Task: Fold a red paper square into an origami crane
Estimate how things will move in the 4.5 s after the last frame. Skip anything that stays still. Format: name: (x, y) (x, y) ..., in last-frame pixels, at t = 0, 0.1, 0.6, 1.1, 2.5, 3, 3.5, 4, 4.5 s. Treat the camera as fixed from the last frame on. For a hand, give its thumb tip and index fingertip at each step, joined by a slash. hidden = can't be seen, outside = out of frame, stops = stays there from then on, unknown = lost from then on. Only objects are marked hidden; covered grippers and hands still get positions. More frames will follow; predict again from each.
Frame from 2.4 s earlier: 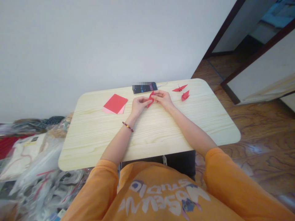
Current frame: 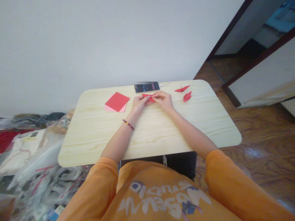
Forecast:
left hand: (152, 95)/(151, 96) (152, 95)/(151, 96) (152, 96)/(151, 96) (152, 95)/(151, 96) (152, 97)/(149, 92) (153, 98)/(150, 91) (154, 98)/(151, 95) stops

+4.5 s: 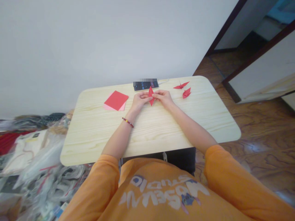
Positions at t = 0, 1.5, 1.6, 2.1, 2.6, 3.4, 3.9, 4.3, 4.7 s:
left hand: (154, 98)/(151, 95) (150, 93)/(148, 91) (150, 94)/(148, 91) (152, 96)/(150, 95) stops

